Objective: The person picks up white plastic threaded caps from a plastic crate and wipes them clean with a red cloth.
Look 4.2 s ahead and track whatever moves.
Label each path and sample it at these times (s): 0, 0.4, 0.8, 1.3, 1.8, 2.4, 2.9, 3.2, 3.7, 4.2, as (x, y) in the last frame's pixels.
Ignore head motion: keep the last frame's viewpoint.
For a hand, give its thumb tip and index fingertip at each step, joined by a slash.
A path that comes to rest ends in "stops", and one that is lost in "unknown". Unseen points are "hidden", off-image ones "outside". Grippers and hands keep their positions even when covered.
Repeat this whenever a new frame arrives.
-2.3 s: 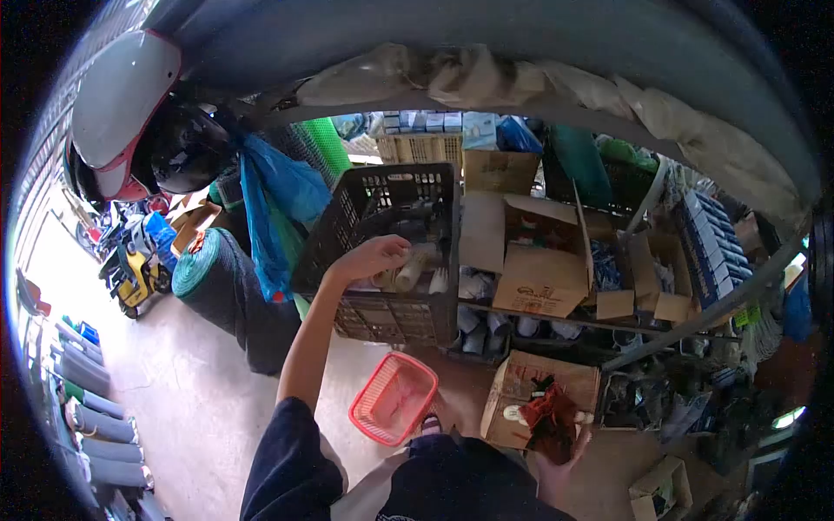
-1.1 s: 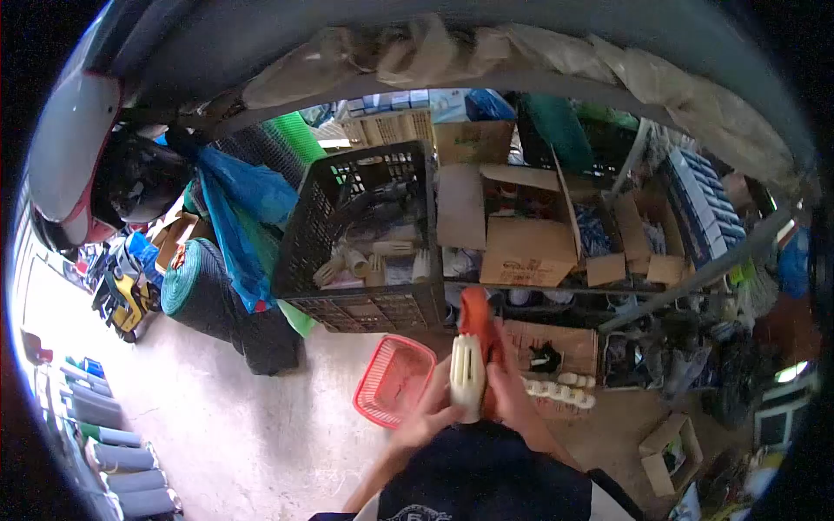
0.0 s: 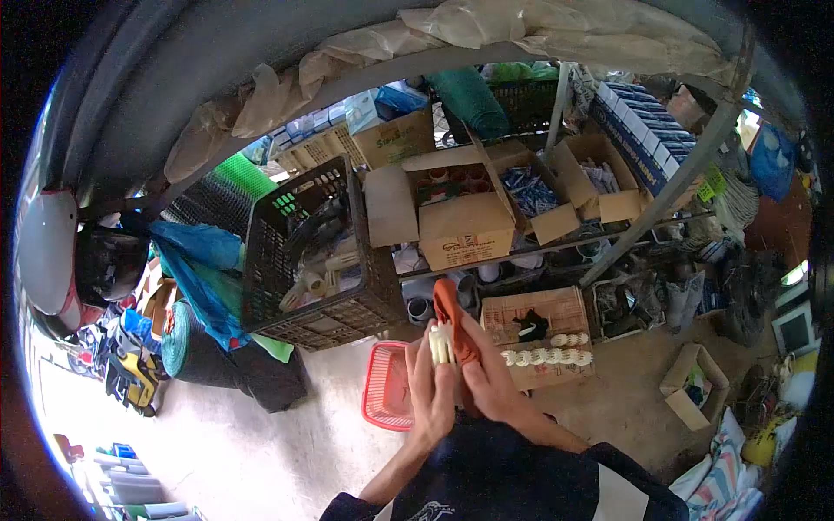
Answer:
red cloth: (450, 317) (442, 317) (490, 346) (519, 374) (520, 386) (504, 386) (470, 361) (476, 372) (486, 365) (492, 378)
white slotted plastic cap: (442, 349) (435, 350) (390, 354) (469, 409) (453, 407) (433, 371) (450, 371) (460, 364) (464, 367) (466, 356)
left hand: (431, 360)/(426, 328) (414, 353)/(413, 322) (360, 344)/(384, 321) (465, 387)/(477, 376) (446, 379)/(467, 381) (425, 341)/(451, 350) (434, 346)/(471, 340) (453, 359)/(471, 345) (464, 364)/(468, 337) (453, 367)/(462, 336)
right hand: (457, 363)/(454, 321) (454, 355)/(457, 308) (523, 330)/(487, 319) (520, 377)/(519, 359) (537, 375)/(523, 369) (519, 385)/(515, 365) (471, 404)/(475, 365) (469, 363)/(481, 316) (472, 352)/(505, 304) (495, 361)/(500, 311)

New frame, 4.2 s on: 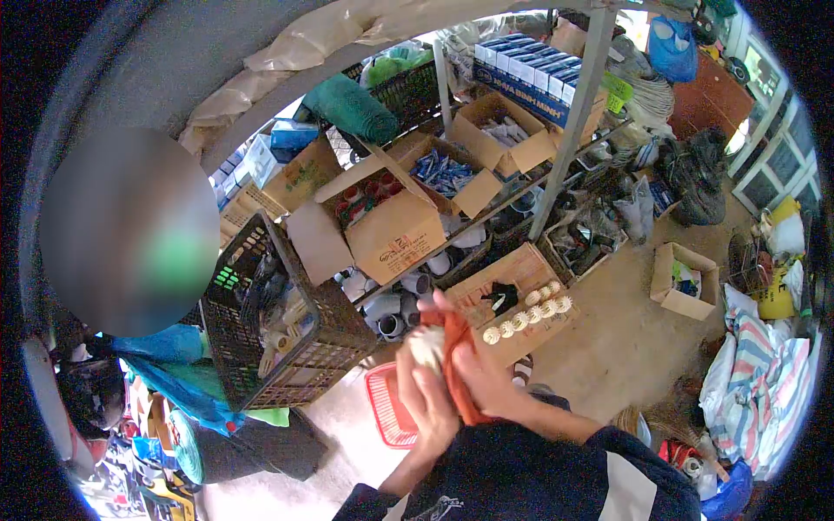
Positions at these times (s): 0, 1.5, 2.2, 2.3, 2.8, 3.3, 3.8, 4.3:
red cloth: (459, 362) (481, 356) (477, 359) (462, 360) (449, 355) (475, 356) (489, 379) (492, 381)
white slotted plastic cap: (427, 352) (449, 347) (448, 366) (429, 340) (412, 322) (423, 331) (449, 353) (466, 360)
left hand: (415, 367)/(416, 334) (449, 363)/(432, 321) (467, 368)/(440, 335) (428, 352)/(426, 319) (404, 329)/(415, 303) (374, 318)/(391, 299) (416, 330)/(431, 318) (432, 333)/(445, 355)
right hand: (452, 345)/(440, 296) (477, 337)/(469, 277) (464, 322)/(445, 296) (458, 335)/(446, 296) (446, 335)/(441, 289) (465, 334)/(464, 300) (460, 323)/(436, 333) (462, 337)/(442, 322)

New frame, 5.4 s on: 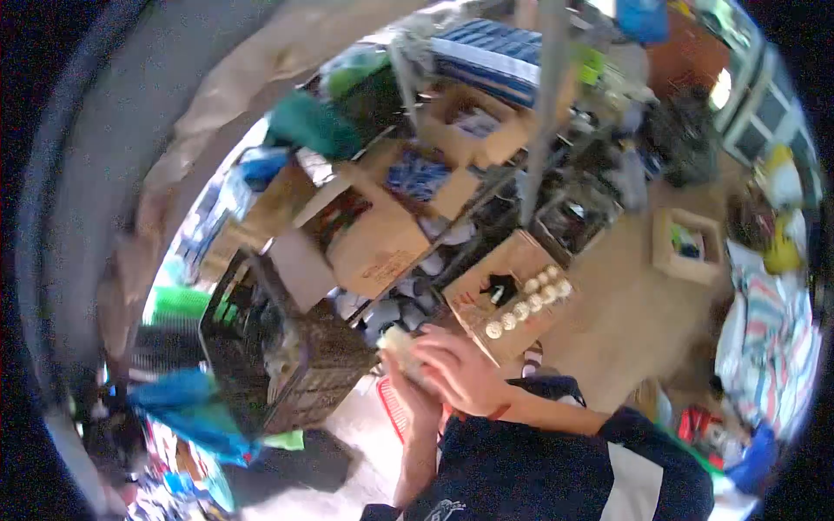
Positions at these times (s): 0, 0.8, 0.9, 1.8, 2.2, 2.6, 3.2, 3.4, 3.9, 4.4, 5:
red cloth: (459, 406) (559, 351) (588, 355) (622, 432) (626, 416) (621, 351) (526, 331) (532, 333) (570, 369) (493, 374) (348, 417)
white slotted plastic cap: (404, 354) (488, 292) (495, 292) (519, 294) stops
white slotted plastic cap: hidden hidden hidden hidden hidden hidden hidden hidden hidden (233, 403) (380, 428)
left hand: (382, 355)/(409, 333) (489, 294)/(470, 279) (497, 295)/(482, 279) (523, 296)/(517, 288) (513, 292)/(507, 287) (489, 361)/(484, 360) (274, 413)/(266, 403) (271, 389)/(261, 376) (289, 399)/(285, 395) (237, 415)/(224, 405) (387, 424)/(371, 411)
right hand: (424, 376)/(416, 347) (549, 323)/(535, 337) (588, 328)/(572, 339) (629, 414)/(612, 425) (632, 399)/(615, 405) (632, 331)/(609, 330) (528, 307)/(516, 317) (521, 318)/(512, 327) (558, 370)/(560, 369) (484, 355)/(481, 353) (346, 429)/(338, 405)

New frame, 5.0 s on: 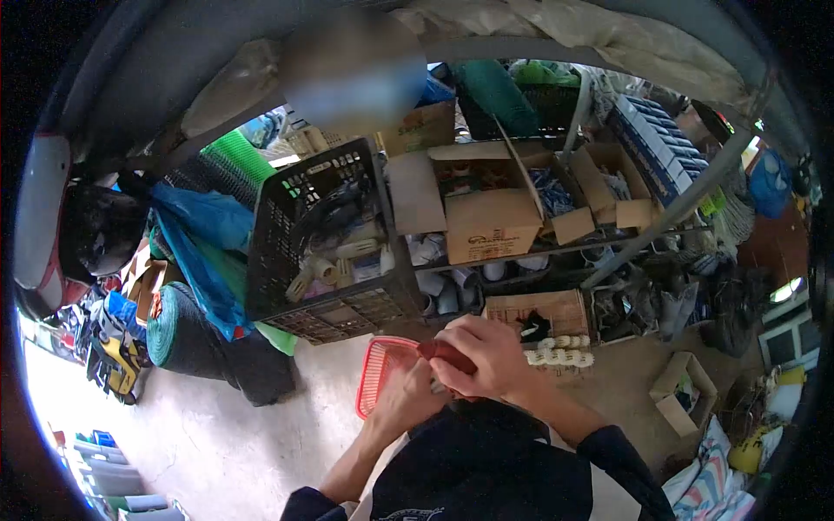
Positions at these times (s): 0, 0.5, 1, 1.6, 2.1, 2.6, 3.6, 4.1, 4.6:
red cloth: (447, 356) (525, 399) (533, 337) (551, 391) (511, 355) (479, 371) (554, 399) (515, 377) (554, 346)
white slotted plastic cap: (437, 383) (503, 372) (507, 373) (511, 375) (474, 361) (484, 369) (508, 387) (491, 336) (448, 354)
left hand: (447, 382)/(438, 362) (493, 350)/(496, 343) (500, 387)/(493, 379) (496, 358)/(504, 349) (456, 374)/(450, 360) (489, 383)/(480, 372) (493, 358)/(497, 353) (492, 361)/(486, 346) (479, 369)/(459, 350)
right hand: (436, 367)/(443, 339) (507, 392)/(496, 377) (517, 355)/(513, 334) (509, 368)/(508, 399) (486, 330)/(493, 340) (471, 380)/(479, 353) (515, 371)/(481, 378) (496, 356)/(501, 356) (573, 327)/(546, 307)

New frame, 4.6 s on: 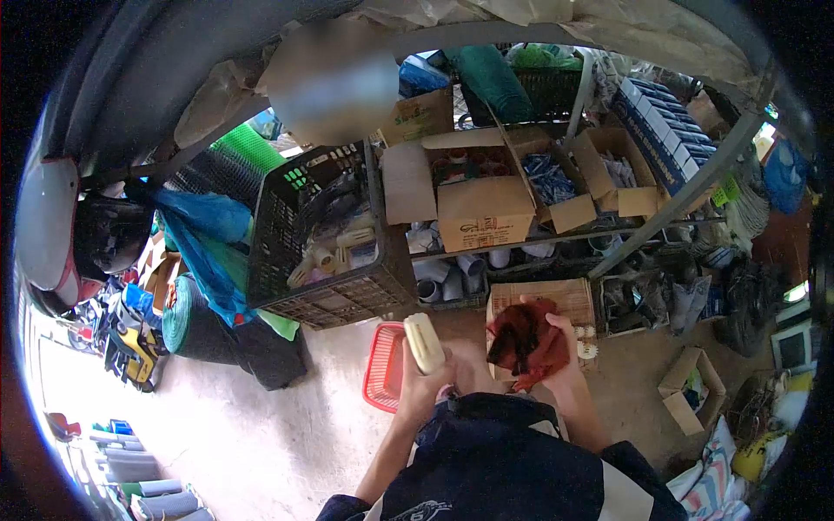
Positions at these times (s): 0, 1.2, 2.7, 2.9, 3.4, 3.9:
red cloth: (528, 341) (490, 317) (553, 323) (537, 324) (553, 329) (558, 340)
white slotted plastic cap: (424, 343) (474, 357) (509, 353) (506, 341) (510, 370) (492, 349)
left hand: (452, 360)/(436, 339) (482, 377)/(464, 357) (511, 364)/(495, 349) (506, 358)/(499, 353) (497, 362)/(517, 372) (472, 340)/(509, 354)
right hand: (548, 322)/(523, 299) (495, 284)/(495, 287) (562, 295)/(550, 304) (519, 318)/(536, 299) (566, 286)/(551, 315) (546, 335)/(555, 310)

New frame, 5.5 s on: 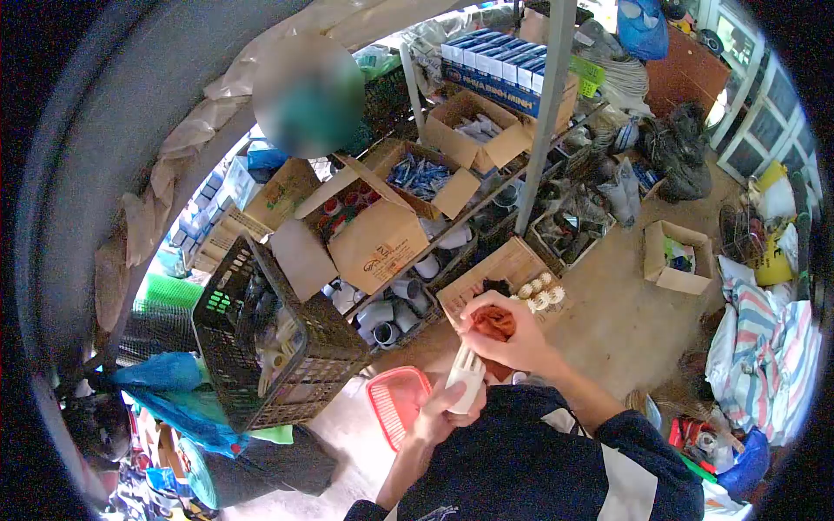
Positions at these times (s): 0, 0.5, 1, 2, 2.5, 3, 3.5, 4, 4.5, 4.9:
red cloth: (494, 331) (499, 312) (505, 320) (515, 354) (550, 334) (613, 382) (605, 431) (604, 421) (573, 352) (520, 356)
white slotted plastic cap: (464, 378) (463, 354) (472, 342) (468, 361) (509, 341) (491, 304) (498, 311) stops
left hand: (458, 382)/(485, 376) (467, 361)/(469, 350) (479, 362)/(478, 346) (457, 365)/(457, 334) (527, 348)/(514, 326) (492, 307)/(485, 297) (502, 313)/(498, 308) (488, 319)/(484, 315) (411, 394)/(411, 381) (263, 370)/(257, 351)
right hand: (466, 339)/(464, 318) (474, 322)/(485, 287) (480, 324)/(488, 292) (482, 323)/(482, 320) (538, 322)/(538, 318) (614, 368)/(616, 370) (607, 415)/(611, 420) (607, 402)/(610, 406) (570, 334)/(571, 336) (502, 346)/(517, 320)

